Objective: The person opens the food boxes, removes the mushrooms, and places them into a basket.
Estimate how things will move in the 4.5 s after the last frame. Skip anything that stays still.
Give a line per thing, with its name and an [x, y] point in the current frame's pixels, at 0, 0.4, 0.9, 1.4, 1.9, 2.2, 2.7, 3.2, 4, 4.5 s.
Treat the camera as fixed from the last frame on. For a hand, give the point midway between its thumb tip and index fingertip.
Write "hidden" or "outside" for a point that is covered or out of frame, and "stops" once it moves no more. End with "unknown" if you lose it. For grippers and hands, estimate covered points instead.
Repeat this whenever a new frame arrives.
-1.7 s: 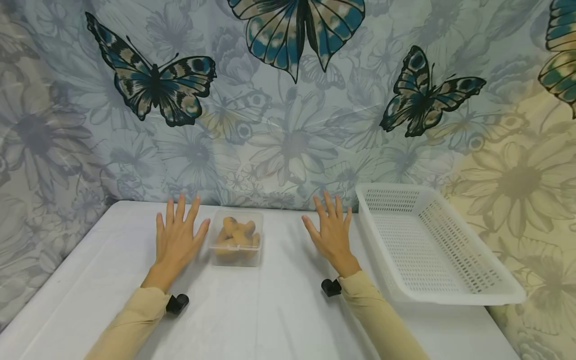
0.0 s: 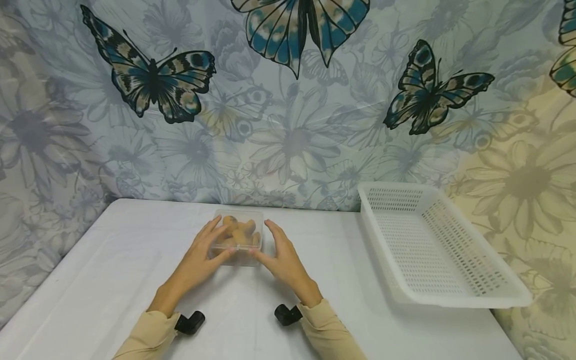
left hand: [240, 236] [241, 242] [241, 243] [241, 246] [241, 249] [241, 251] [241, 251] [240, 252] [233, 238] [215, 229]

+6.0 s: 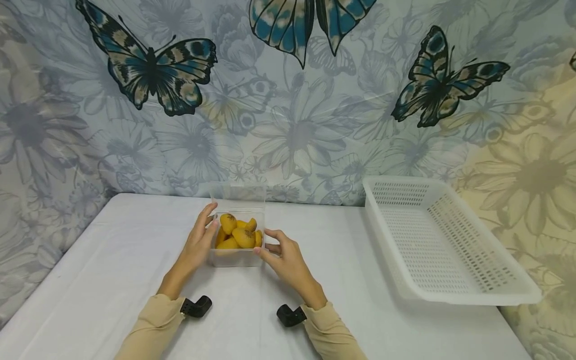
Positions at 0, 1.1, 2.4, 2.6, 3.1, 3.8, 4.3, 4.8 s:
yellow mushroom: [237, 241] [237, 241] [237, 241] [237, 241] [237, 241] [235, 241] [238, 237] [258, 227]
left hand: [223, 212] [224, 215] [227, 231] stops
right hand: [266, 241] [264, 243] [263, 238] [258, 238] [244, 236] [242, 239] [249, 232] [266, 223]

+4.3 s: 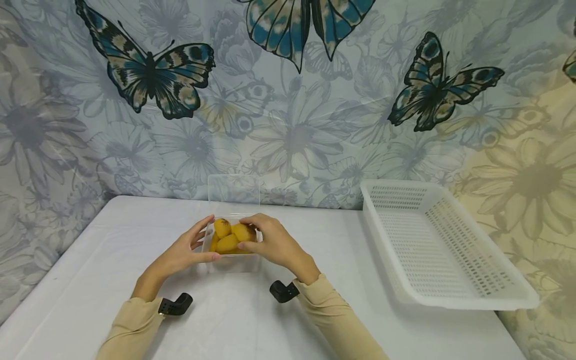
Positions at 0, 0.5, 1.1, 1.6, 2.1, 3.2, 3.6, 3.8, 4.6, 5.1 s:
yellow mushroom: [233, 239] [252, 227] [275, 221] [294, 219] [323, 220] [396, 244] [425, 250] [428, 256] [422, 270] [421, 278]
right hand: [246, 235] [263, 225] [288, 219] [309, 218] [340, 220] [417, 244] [444, 249] [447, 253] [433, 268] [433, 271]

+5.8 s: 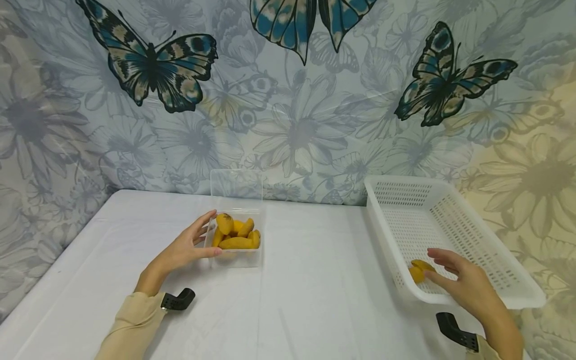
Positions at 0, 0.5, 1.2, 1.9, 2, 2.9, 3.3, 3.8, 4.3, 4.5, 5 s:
right hand: [434, 264] [425, 255] [379, 258] [331, 245] [324, 241] [278, 225] [258, 222] [239, 224] [230, 223] [228, 224] [225, 230]

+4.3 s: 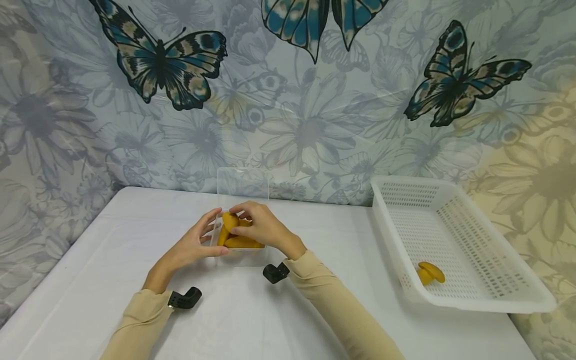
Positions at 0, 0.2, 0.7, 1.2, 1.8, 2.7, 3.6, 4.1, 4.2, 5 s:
yellow mushroom: [228, 227] [227, 227] [228, 228] [232, 225] [243, 224] [281, 209] [340, 209] [363, 221] [368, 223] [412, 234]
right hand: [237, 222] [234, 223] [232, 229] [238, 224] [251, 221] [293, 208] [355, 209] [379, 221] [384, 224] [428, 235]

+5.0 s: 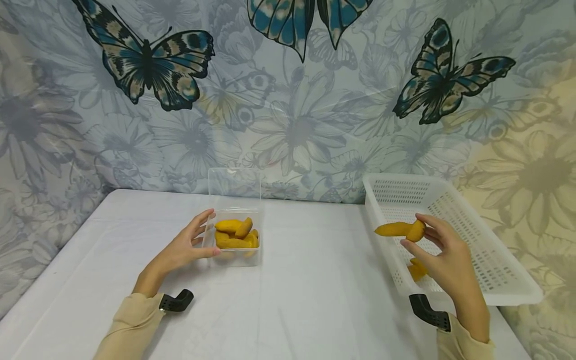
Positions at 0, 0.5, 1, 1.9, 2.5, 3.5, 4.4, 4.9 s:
yellow mushroom: [401, 230] [421, 239] [417, 257] [398, 242] stops
right hand: [418, 231] [437, 238] [428, 256] [410, 254] [400, 242] [306, 255] [266, 234] [253, 228]

